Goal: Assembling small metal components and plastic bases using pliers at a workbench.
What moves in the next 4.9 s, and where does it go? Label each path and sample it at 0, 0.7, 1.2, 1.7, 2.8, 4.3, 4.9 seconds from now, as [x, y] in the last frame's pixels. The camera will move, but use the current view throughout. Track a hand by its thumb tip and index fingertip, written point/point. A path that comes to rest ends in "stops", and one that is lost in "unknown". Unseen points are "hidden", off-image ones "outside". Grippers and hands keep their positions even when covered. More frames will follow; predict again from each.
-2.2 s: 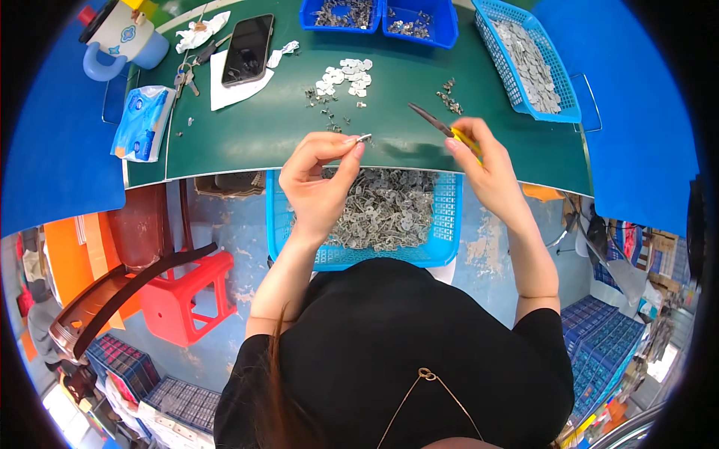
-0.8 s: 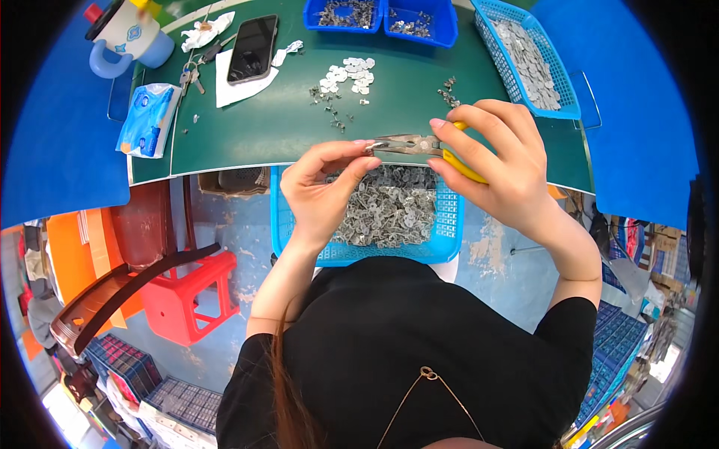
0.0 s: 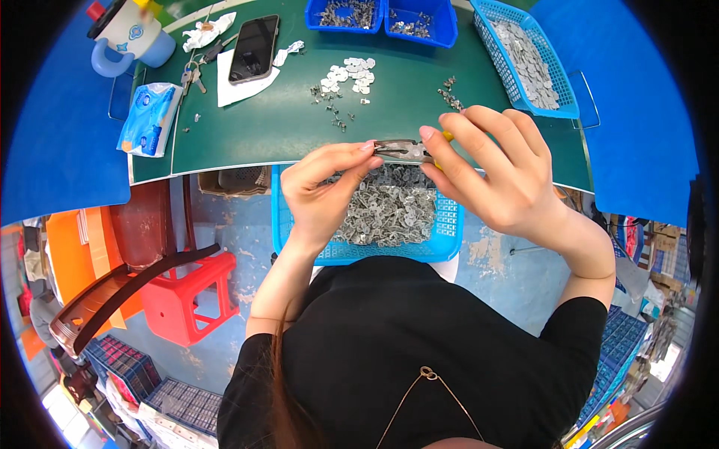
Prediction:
yellow-handled needle-nose pliers: [422, 152] [430, 161] [457, 128] [466, 113] [435, 114] stops
grey plastic base: hidden hidden hidden hidden [331, 126] [387, 125] [405, 139]
left hand: [368, 160]/[369, 148] [374, 160]/[368, 135] [399, 175]/[398, 153] [361, 84]/[359, 75] [321, 124]/[326, 118] [382, 131]/[379, 112] [394, 144]/[397, 133]
right hand: [444, 159]/[434, 133] [448, 167]/[446, 146] [458, 148]/[459, 125] [406, 128]/[405, 110] [369, 117]/[367, 109] [395, 135]/[397, 124] [412, 152]/[410, 137]

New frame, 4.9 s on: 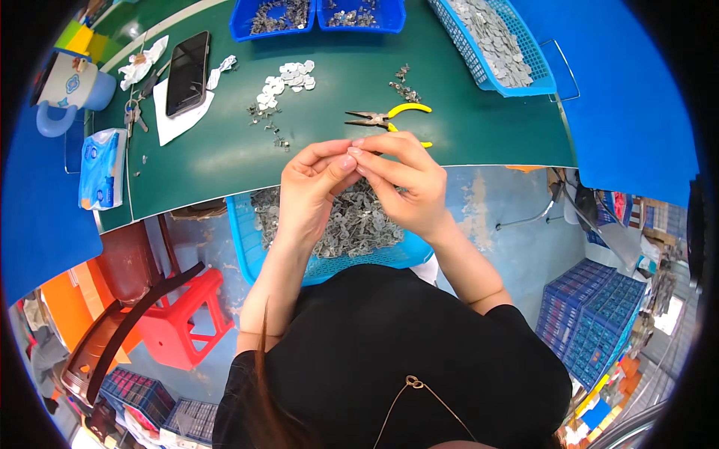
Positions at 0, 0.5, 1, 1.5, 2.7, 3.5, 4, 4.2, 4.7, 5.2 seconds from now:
yellow-handled needle-nose pliers: [389, 121] [389, 121] [389, 121] [389, 121] [388, 163] [389, 169] [388, 172] [380, 184] [370, 194] [377, 204]
grey plastic base: [353, 152] [343, 141] [342, 133] [353, 138] [327, 161] [330, 170] [327, 175] [326, 175] [323, 181] [327, 192]
left hand: [342, 158]/[345, 144] [331, 144]/[332, 132] [332, 142]/[329, 124] [346, 150]/[344, 135] [319, 169]/[315, 162] [324, 176]/[318, 168] [323, 187]/[313, 176] [324, 189]/[314, 178] [323, 192]/[314, 184] [325, 197]/[317, 191]
right hand: [363, 166]/[355, 151] [403, 84]/[402, 77] [383, 125]/[377, 110] [366, 149]/[364, 138] [390, 170]/[394, 136] [399, 172]/[397, 149] [406, 173]/[400, 143] [401, 180]/[391, 153] [395, 188]/[387, 161] [400, 200]/[396, 174]

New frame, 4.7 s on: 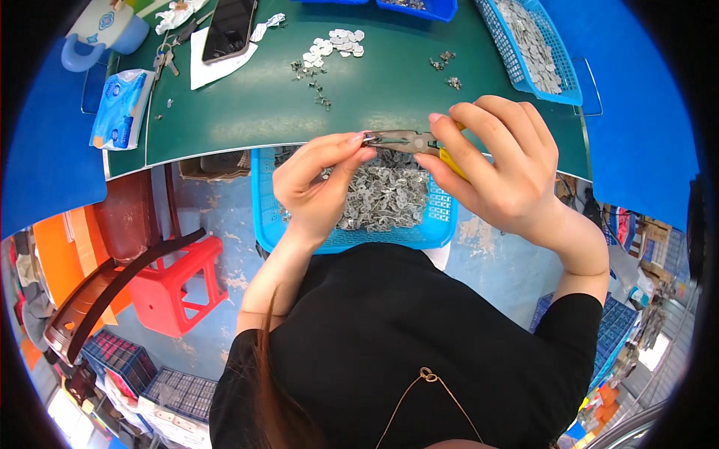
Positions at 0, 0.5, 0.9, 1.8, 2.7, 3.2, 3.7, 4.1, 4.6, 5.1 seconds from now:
yellow-handled needle-nose pliers: [435, 145] [440, 156] [418, 110] [419, 102] stops
grey plastic base: hidden hidden hidden hidden [384, 92] [398, 119] [393, 127] [380, 120] [371, 114] [387, 115]
small metal clip: hidden hidden hidden hidden hidden hidden hidden hidden [458, 62] [389, 121]
left hand: [365, 151]/[359, 140] [368, 156]/[363, 147] [374, 122]/[368, 108] [316, 49]/[316, 43] [376, 110]/[373, 93] [388, 145]/[379, 118] [381, 140]/[373, 125] [367, 129]/[364, 114] [365, 129]/[358, 112] [381, 136]/[372, 118]
right hand: [442, 154]/[445, 123] [444, 168]/[451, 137] [422, 122]/[423, 98] [337, 84]/[333, 77] [393, 96]/[392, 85] [388, 121]/[374, 90] [419, 115]/[376, 99] [455, 59]/[453, 44] [462, 72]/[459, 62] [405, 127]/[406, 115]

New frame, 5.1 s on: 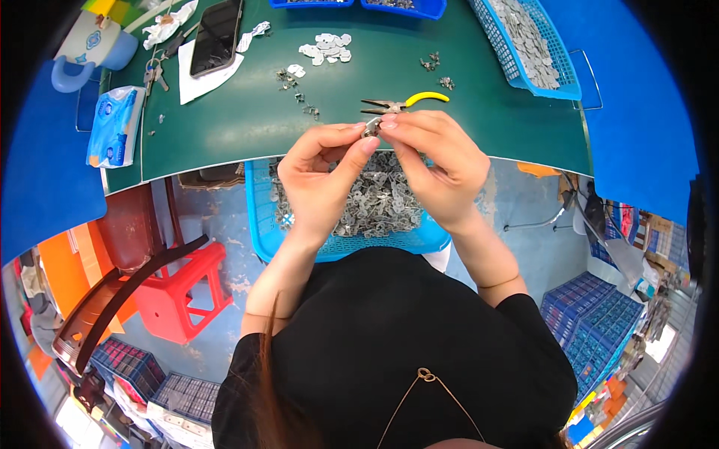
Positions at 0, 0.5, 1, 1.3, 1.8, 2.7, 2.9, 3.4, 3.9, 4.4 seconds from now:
yellow-handled needle-nose pliers: [403, 107] [403, 107] [403, 107] [414, 117] [420, 151] [436, 165] [441, 165] [427, 176] [414, 176] [431, 161]
grey plastic base: [373, 125] [372, 128] [363, 134] [351, 139] [349, 148] [354, 164] stops
left hand: [369, 146]/[358, 128] [371, 143]/[361, 118] [354, 145]/[347, 130] [343, 151]/[333, 142] [339, 153]/[333, 152] [350, 176]/[332, 162] [353, 177]/[337, 164] [355, 178]/[343, 169] [356, 174]/[353, 164] [351, 175]/[347, 165]
right hand: [393, 136]/[391, 124] [389, 138]/[392, 128] [410, 125]/[416, 91] [413, 125]/[422, 101] [443, 157]/[432, 126] [453, 172]/[450, 141] [458, 168]/[451, 134] [453, 171]/[443, 143] [449, 169]/[439, 145] [445, 165]/[441, 136]

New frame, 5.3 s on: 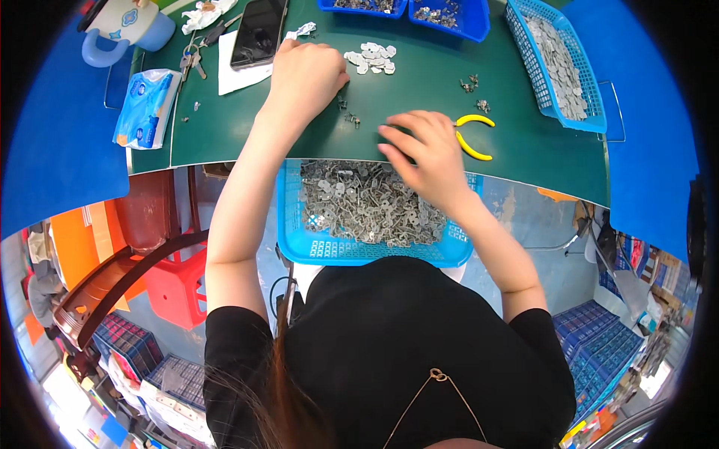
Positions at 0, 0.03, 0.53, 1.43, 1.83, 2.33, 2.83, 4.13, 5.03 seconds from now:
grey plastic base: hidden hidden [356, 67] [404, 120] [406, 119] [410, 125] [414, 122] [430, 124] [343, 123]
left hand: [341, 76]/[329, 76] [340, 75]/[331, 74] [341, 67]/[346, 49] [395, 128]/[399, 111] [397, 128]/[400, 111] [396, 139]/[395, 119] [403, 130]/[402, 113] [424, 134]/[417, 116] [335, 133]/[334, 118]
right hand: [389, 149]/[388, 131] [382, 146]/[382, 129] [382, 124]/[380, 113] [421, 128]/[414, 119] [422, 132]/[415, 123] [414, 142]/[411, 130] [466, 87]/[471, 85] [456, 127]/[452, 113] [439, 202]/[434, 196]

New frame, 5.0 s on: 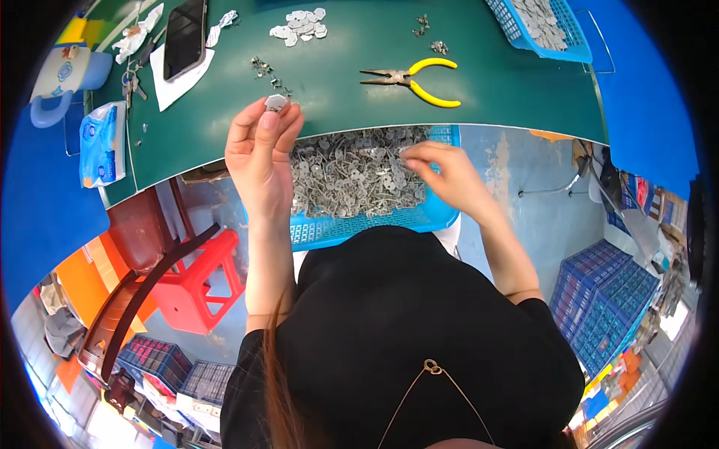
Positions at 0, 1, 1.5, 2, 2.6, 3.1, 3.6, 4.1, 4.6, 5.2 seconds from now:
grey plastic base: [276, 103] [306, 134] [329, 143] [333, 147] [338, 150] [351, 153] [363, 155] [375, 158] [383, 164] [360, 132]
small metal component: hidden hidden hidden hidden hidden [411, 136] [418, 150] [395, 171] [388, 180] hidden
left hand: [268, 116]/[267, 100] [297, 147]/[293, 131] [319, 155]/[315, 136] unknown
right hand: [413, 162]/[407, 157] [405, 156]/[398, 149] [392, 142]/[387, 135] [407, 140]/[405, 137] [402, 139]/[402, 129] [409, 131]/[406, 130] [418, 131]/[404, 140] [401, 161]/[384, 154] [395, 166]/[383, 152] [376, 151]/[366, 134]

